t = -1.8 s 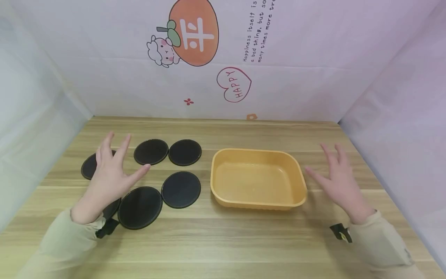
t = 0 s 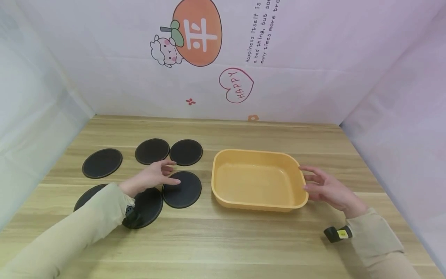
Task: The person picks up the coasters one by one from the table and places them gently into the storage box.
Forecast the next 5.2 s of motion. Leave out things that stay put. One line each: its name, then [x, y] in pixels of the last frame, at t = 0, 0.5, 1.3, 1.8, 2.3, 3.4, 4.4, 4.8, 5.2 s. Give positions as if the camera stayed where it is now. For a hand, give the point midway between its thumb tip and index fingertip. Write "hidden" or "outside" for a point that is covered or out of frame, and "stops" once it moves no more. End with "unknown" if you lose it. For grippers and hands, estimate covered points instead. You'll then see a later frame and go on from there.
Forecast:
round black coaster: [182, 189] [182, 189] [183, 190] [180, 187] [180, 182] [210, 159] [277, 157] [280, 161] [274, 172]
left hand: [182, 172] [183, 182] [183, 185] [179, 178] [176, 172] [198, 154] [268, 151] [272, 153] [268, 162]

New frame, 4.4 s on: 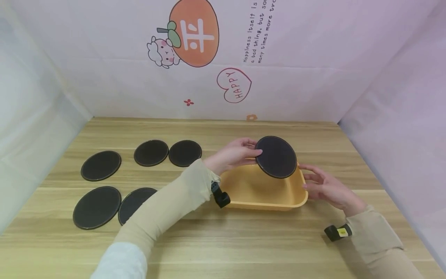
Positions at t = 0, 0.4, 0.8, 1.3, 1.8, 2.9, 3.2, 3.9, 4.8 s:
round black coaster: [276, 157] [279, 161] [273, 171] [271, 179] [272, 182] stops
left hand: [267, 150] [271, 153] [267, 162] [265, 168] [265, 170] [265, 162] [267, 155] [257, 148] [209, 152]

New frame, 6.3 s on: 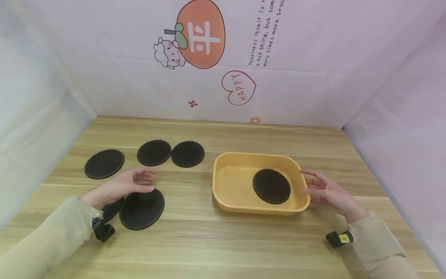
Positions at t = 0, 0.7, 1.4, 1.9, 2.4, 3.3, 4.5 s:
round black coaster: [142, 208] [142, 208] [141, 209] [141, 211] [145, 209] [156, 199] [200, 157]
left hand: [160, 180] [158, 191] [156, 201] [154, 199] [156, 195] [156, 182] [187, 150]

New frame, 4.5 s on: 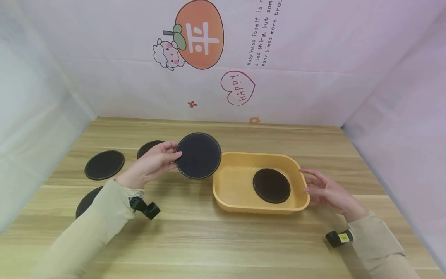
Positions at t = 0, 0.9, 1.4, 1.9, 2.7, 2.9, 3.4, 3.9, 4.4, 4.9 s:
round black coaster: [199, 156] [254, 137] [275, 148] [278, 169] [275, 181] [274, 182] [272, 183] stops
left hand: [187, 151] [243, 133] [265, 142] [271, 159] [271, 169] [270, 170] [264, 172] [261, 170] [267, 161] [266, 152]

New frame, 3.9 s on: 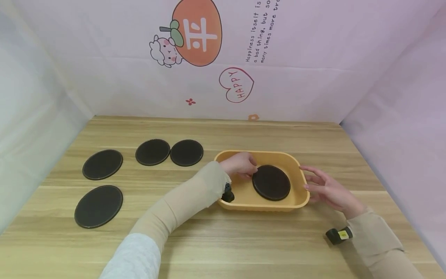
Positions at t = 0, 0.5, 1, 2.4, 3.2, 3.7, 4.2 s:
left hand: [261, 168] [266, 159] [265, 150] [195, 162] [136, 176] [100, 184] [93, 188]

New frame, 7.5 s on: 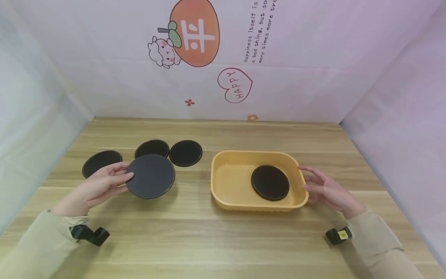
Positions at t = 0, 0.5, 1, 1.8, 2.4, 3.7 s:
round black coaster: [151, 176] [184, 161] [221, 149] [270, 146] [273, 172] [269, 181]
left hand: [138, 172] [173, 156] [210, 144] [258, 140] [266, 161] [259, 169]

